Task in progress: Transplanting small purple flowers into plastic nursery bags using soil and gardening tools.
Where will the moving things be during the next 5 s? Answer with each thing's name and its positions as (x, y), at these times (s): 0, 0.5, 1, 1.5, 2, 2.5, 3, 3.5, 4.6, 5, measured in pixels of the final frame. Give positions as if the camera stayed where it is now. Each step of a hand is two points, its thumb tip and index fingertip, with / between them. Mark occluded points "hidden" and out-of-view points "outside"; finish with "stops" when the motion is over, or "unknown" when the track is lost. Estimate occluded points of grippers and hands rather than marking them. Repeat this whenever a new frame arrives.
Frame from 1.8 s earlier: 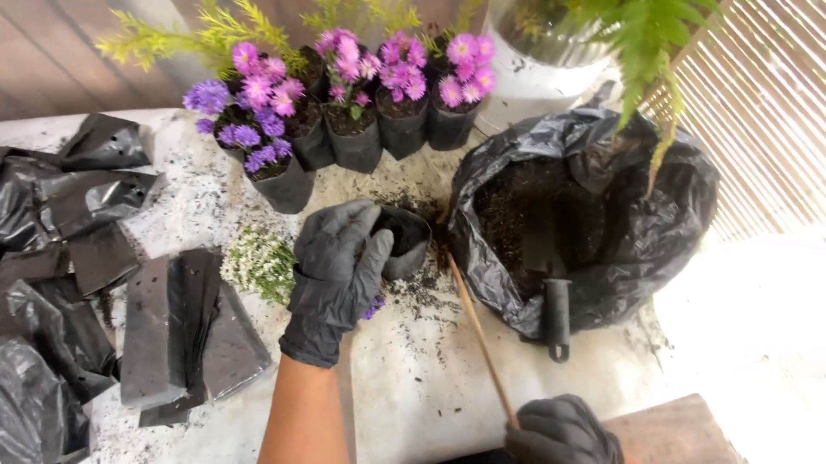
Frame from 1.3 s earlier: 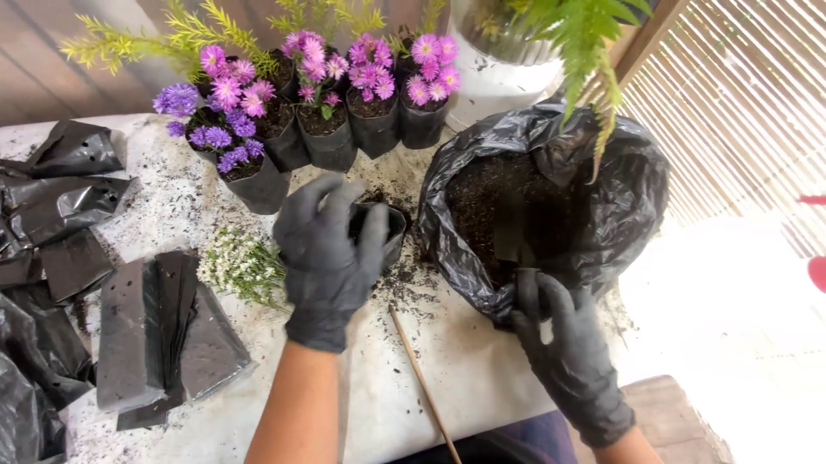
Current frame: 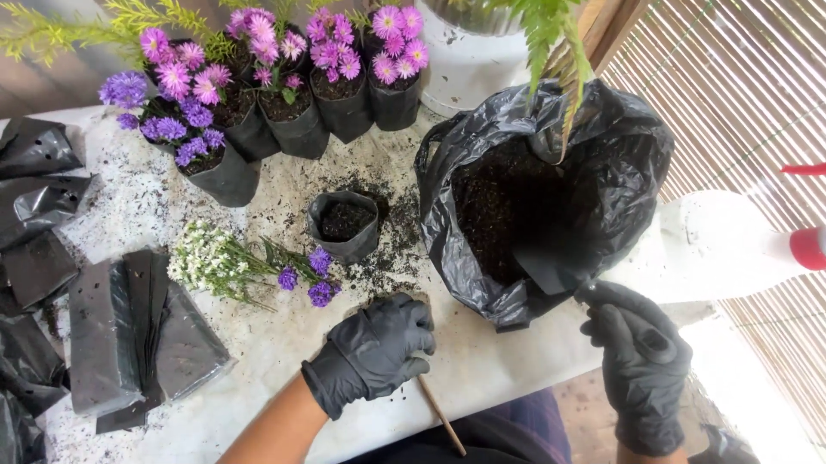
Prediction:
black hand trowel: (581, 289) (547, 255) (571, 253) (553, 253) (431, 239) (355, 199) (564, 250) (561, 283) (513, 238) (418, 213)
thin wooden stick: (423, 387) (423, 316) (435, 313) stops
left hand: (426, 364)/(428, 348) (387, 310)/(411, 297) (452, 274)/(435, 230) (270, 240)/(281, 183) (284, 240)/(303, 183) (291, 246)/(305, 190) (286, 254)/(310, 190) (306, 247)/(316, 191) (296, 254)/(307, 190) (294, 234)/(313, 187)
right hand: (603, 304)/(595, 295) (573, 283)/(565, 268) (603, 286)/(592, 266) (603, 284)/(589, 258) (482, 251)/(464, 231) (403, 171)/(391, 176) (621, 272)/(606, 255) (599, 311)/(588, 295) (575, 263)/(552, 236) (455, 205)/(446, 208)

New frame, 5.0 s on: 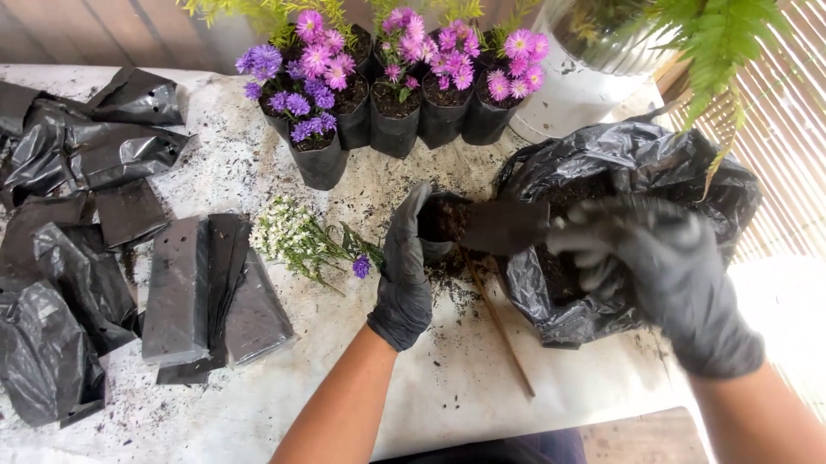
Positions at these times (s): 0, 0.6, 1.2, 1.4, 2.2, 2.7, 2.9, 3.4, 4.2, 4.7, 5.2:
black hand trowel: (545, 229) (706, 256) (650, 279) (621, 280) (663, 289) (554, 235) (528, 205) (678, 254) (618, 281) (669, 282) (559, 242)
left hand: (407, 228)/(420, 187) (428, 202)/(425, 186) (419, 209)/(393, 169) (434, 237)/(400, 189) (414, 242)/(400, 184) (409, 237)/(406, 185) (417, 244)/(411, 190) (446, 251)/(443, 208) (434, 253)/(417, 192) (401, 221)/(405, 183) (409, 236)/(413, 184)
right hand: (588, 228)/(569, 229) (752, 287)/(733, 256) (655, 316)/(663, 298) (642, 308)/(642, 290) (724, 334)/(706, 306) (609, 246)/(593, 231) (555, 186)/(549, 203) (695, 278)/(705, 254) (655, 307)/(648, 290) (727, 325)/(710, 297) (623, 255)/(601, 238)

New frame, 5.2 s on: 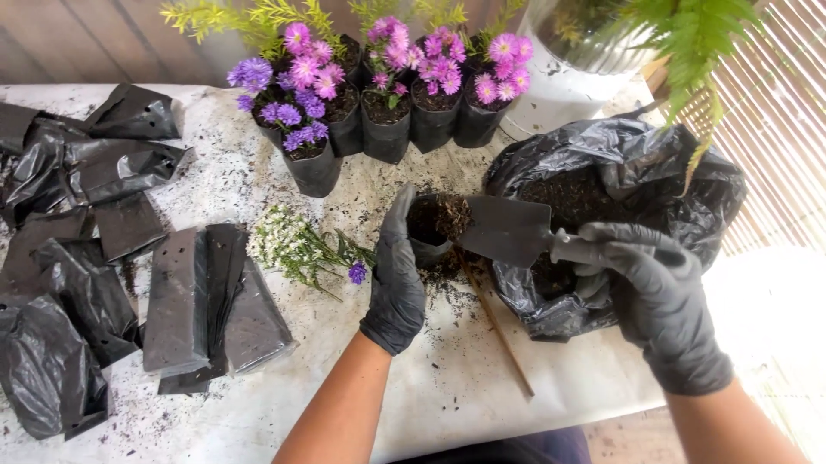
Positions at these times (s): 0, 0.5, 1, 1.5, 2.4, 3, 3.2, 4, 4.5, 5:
black hand trowel: (547, 241) (513, 198) (565, 257) (529, 282) stops
thin wooden stick: (499, 331) (499, 331) (499, 331) (499, 331) (499, 331) (499, 331) (499, 331) (499, 331) (485, 315) (557, 233)
small black nursery bag of soil: (431, 229) (431, 229) (431, 229) (428, 232) (431, 219) (432, 215) (430, 203) (431, 213) (434, 215) (437, 214)
left hand: (399, 241)/(403, 190) (435, 263)/(434, 204) (403, 209)/(400, 190) (418, 189)/(414, 208) (416, 208)/(402, 207) (430, 207)/(397, 213) (423, 198)/(404, 207) (409, 200)/(394, 213) (407, 235)/(414, 217) (424, 229)/(422, 222)
right hand: (609, 252)/(587, 236) (587, 162)/(542, 184) (566, 294)/(563, 291) (452, 246)/(461, 236) (457, 196)/(463, 194) (442, 202)/(463, 206) (443, 193)/(467, 201) (447, 197)/(465, 217) (501, 370)/(501, 390) (611, 240)/(569, 243)

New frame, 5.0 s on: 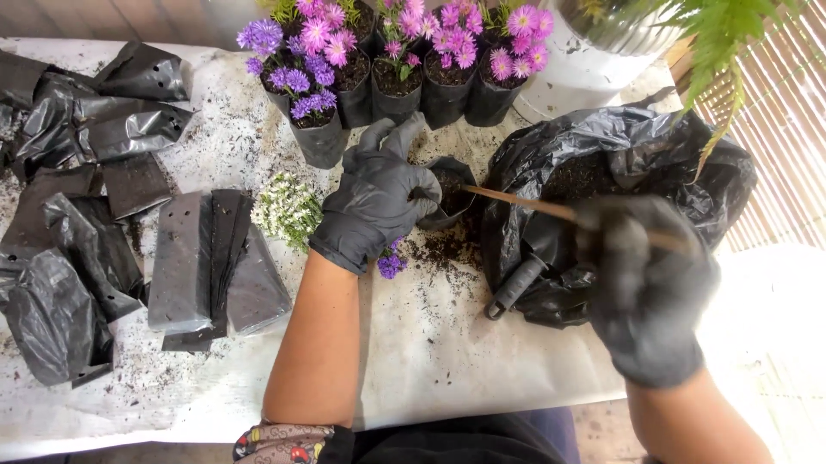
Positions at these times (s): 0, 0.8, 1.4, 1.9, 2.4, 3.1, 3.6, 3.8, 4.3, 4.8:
black hand trowel: (534, 263) (534, 263) (534, 263) (534, 263) (614, 265) (619, 259) (632, 257) (667, 263) (561, 222) (529, 190)
thin wooden stick: (568, 215) (474, 183) (505, 175) (450, 317) stops
left hand: (432, 207)/(430, 200) (442, 202)/(442, 164) (434, 207)/(438, 194) (392, 150)/(409, 125) (432, 202)/(420, 156) (437, 215)/(421, 164) (407, 199)/(403, 159) (403, 210)/(406, 160) (408, 209)/(415, 161) (413, 220)/(418, 163)
right hand: (623, 224)/(579, 226) (482, 150)/(470, 172) (536, 163)/(525, 187) (503, 357)/(475, 335) (610, 271)/(605, 298) (638, 288)/(637, 269) (665, 287)/(664, 274) (708, 291)/(708, 283) (625, 239)/(604, 219) (576, 203)/(560, 185)

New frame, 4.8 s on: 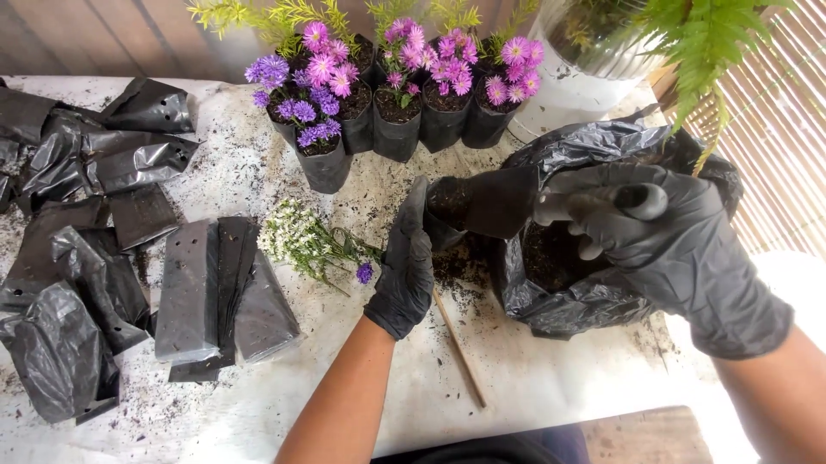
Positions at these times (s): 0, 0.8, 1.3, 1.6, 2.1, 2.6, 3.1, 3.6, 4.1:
black hand trowel: (532, 205) (626, 255) (604, 271) (639, 270) (593, 240) (549, 219) (561, 210) (666, 244) (613, 268)
left hand: (421, 238)/(421, 183) (451, 248)/(441, 189) (454, 243)/(445, 193) (447, 249)/(434, 190) (444, 247)/(431, 186) (452, 247)/(447, 188) (442, 243)/(426, 186) (453, 251)/(443, 189) (454, 247)/(443, 189)
right hand: (578, 215)/(561, 199) (627, 290)/(635, 265) (637, 297)/(632, 274) (672, 297)/(667, 288) (647, 262)/(633, 248) (598, 226)/(582, 208) (638, 254)/(610, 218) (690, 254)/(695, 247) (640, 291)/(639, 273)

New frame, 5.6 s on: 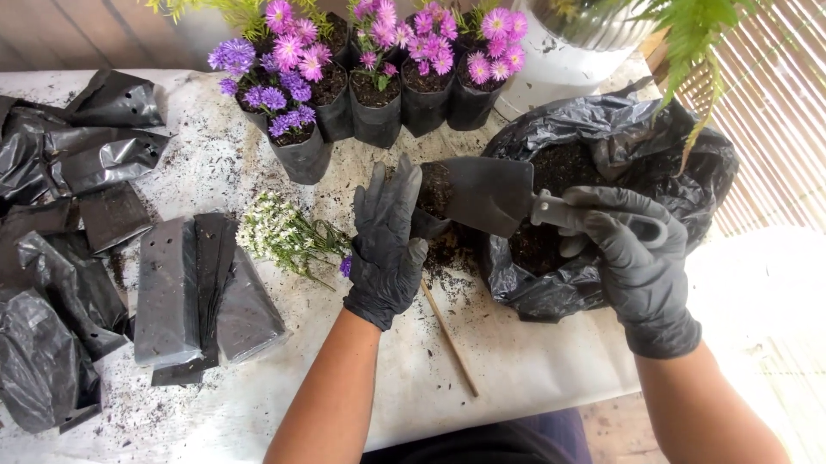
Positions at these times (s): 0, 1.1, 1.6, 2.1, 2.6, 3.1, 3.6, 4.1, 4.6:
black hand trowel: (532, 206) (537, 206) (638, 214) (604, 245) (617, 251) (574, 218) (553, 213) (540, 220) (551, 211)
left hand: (423, 244)/(418, 175) (415, 237)/(402, 173) (423, 242)/(415, 176) (426, 241)/(419, 175) (426, 242)/(417, 176) (426, 242)/(408, 176) (424, 241)/(420, 179) (418, 239)/(405, 176) (429, 245)/(433, 190)
right hand: (590, 215)/(573, 194) (587, 242)/(587, 218) (670, 239)/(679, 232) (631, 269)/(628, 253) (653, 271)/(650, 259) (635, 233)/(624, 218) (604, 249)/(602, 230) (605, 251)/(595, 233) (606, 230)/(598, 214)

